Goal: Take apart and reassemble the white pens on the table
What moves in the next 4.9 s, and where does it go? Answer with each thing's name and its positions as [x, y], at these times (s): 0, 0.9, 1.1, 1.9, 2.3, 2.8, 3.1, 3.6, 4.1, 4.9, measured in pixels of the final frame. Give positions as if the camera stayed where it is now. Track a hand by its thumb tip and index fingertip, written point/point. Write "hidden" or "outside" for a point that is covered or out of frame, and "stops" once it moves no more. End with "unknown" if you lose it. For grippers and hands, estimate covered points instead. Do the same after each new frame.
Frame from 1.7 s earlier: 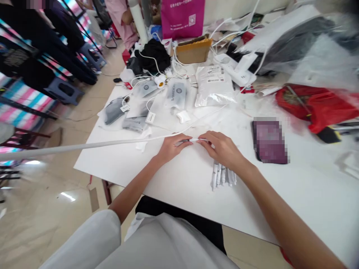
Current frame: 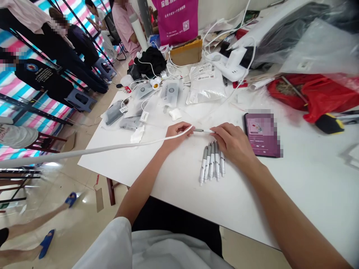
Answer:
white pen with grey grip: [206, 132] [207, 132] [211, 132] [244, 131] [244, 130] [260, 132] [265, 150] [258, 154] [225, 153] [223, 150]
white pen with grey grip: [203, 166] [203, 166] [203, 166] [203, 166] [203, 166] [203, 166] [203, 166] [203, 166] [196, 162] [180, 151]
left hand: [197, 129]/[194, 127] [196, 130]/[194, 128] [195, 131]/[194, 128] [199, 134]/[200, 134] [202, 138]/[204, 134] [205, 142]/[207, 139] [207, 147]/[209, 143] [206, 153]/[203, 148] [199, 149]/[202, 146] [165, 139]/[168, 140]
right hand: [214, 135]/[209, 131] [212, 135]/[209, 133] [211, 134]/[211, 130] [271, 113]/[267, 128] [279, 107]/[266, 130] [305, 102]/[281, 129] [317, 133]/[295, 155] [313, 150]/[281, 147] [216, 169]/[223, 151] [190, 161]/[191, 159]

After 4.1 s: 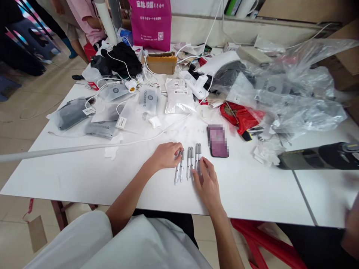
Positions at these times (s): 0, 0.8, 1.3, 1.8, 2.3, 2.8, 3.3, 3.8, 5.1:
white pen with grey grip: [178, 167] [171, 162] [184, 152] [206, 165] [187, 156] [171, 135] [152, 155] [154, 155] [174, 160]
white pen with grey grip: [182, 165] [182, 165] [182, 165] [182, 165] [182, 165] [182, 165] [204, 164] [213, 158] [182, 176]
left hand: [179, 156]/[182, 153] [155, 152]/[156, 151] [149, 174]/[151, 170] [160, 173]/[162, 172] [175, 160]/[177, 158] [155, 141]/[156, 144] [145, 137]/[149, 143] [146, 137]/[149, 142] [171, 149]/[170, 151]
right hand: [194, 171]/[198, 157] [179, 170]/[178, 167] [198, 137]/[193, 150] [227, 155]/[221, 167] [206, 147]/[197, 156] [179, 170]/[186, 168] [211, 157]/[207, 162] [237, 152]/[226, 164] [177, 177]/[176, 167]

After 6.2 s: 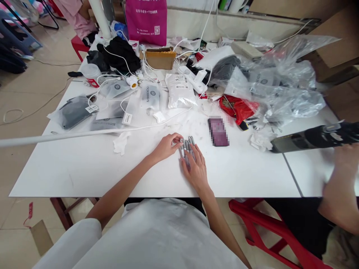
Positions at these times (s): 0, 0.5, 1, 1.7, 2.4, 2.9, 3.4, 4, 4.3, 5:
white pen with grey grip: [188, 149] [189, 144] [177, 135] [178, 135] [179, 134] [178, 134] [179, 135] [182, 132] [181, 134] [180, 134]
left hand: [183, 144]/[184, 140] [171, 132]/[172, 132] [169, 133]/[168, 131] [169, 133]/[167, 136] [169, 134]/[168, 141] [171, 136]/[174, 135] [174, 141]/[177, 138] [172, 136]/[172, 136] [172, 137]/[173, 137] [174, 139]/[174, 137]
right hand: [183, 160]/[183, 150] [191, 148]/[193, 146] [180, 139]/[179, 136] [183, 139]/[179, 135] [184, 138]/[180, 135] [183, 139]/[177, 134] [181, 139]/[178, 138] [187, 136]/[184, 134] [185, 137]/[182, 135] [182, 139]/[178, 135]

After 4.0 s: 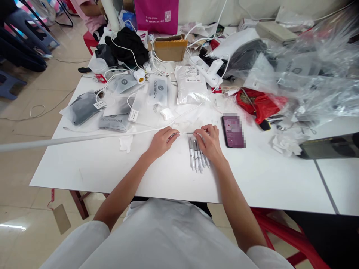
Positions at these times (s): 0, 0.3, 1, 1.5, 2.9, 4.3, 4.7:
white pen with grey grip: [191, 133] [189, 135] [188, 135] [193, 132] [183, 125] [212, 123] [193, 129]
right hand: [196, 135]/[193, 133] [194, 136]/[191, 134] [191, 138]/[186, 133] [194, 134]/[199, 129] [180, 132]/[186, 115] [207, 116]/[205, 120] [190, 126]/[188, 127]

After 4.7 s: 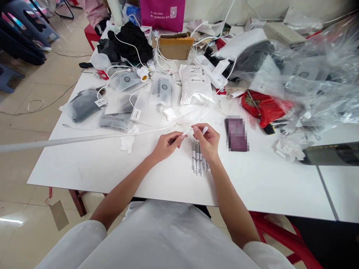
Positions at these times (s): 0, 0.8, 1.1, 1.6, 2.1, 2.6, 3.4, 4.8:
white pen with grey grip: [197, 132] [196, 132] [197, 132] [197, 131] [193, 133] [190, 133] [209, 126] [189, 133]
right hand: [194, 128]/[192, 128] [194, 127]/[191, 129] [195, 128]/[192, 130] [199, 126]/[193, 128] [190, 131]/[188, 133] [185, 133]/[182, 131] [220, 118]/[203, 113] [187, 130]/[185, 125]

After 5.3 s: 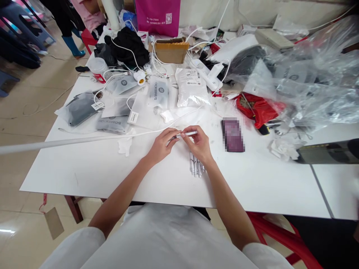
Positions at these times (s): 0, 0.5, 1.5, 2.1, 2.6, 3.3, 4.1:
white pen with grey grip: [185, 134] [183, 137] [181, 132] [182, 133] [182, 135] [211, 134] [201, 136]
left hand: [178, 139]/[183, 132] [178, 138]/[178, 136] [172, 131]/[171, 127] [171, 130]/[168, 128] [170, 131]/[169, 129] [177, 134]/[177, 135] [183, 140]/[182, 139]
right hand: [182, 134]/[185, 130] [181, 136]/[183, 137] [185, 134]/[183, 133] [184, 135]/[182, 134] [185, 133]/[184, 139] [232, 118]/[221, 134] [220, 124]/[204, 134]

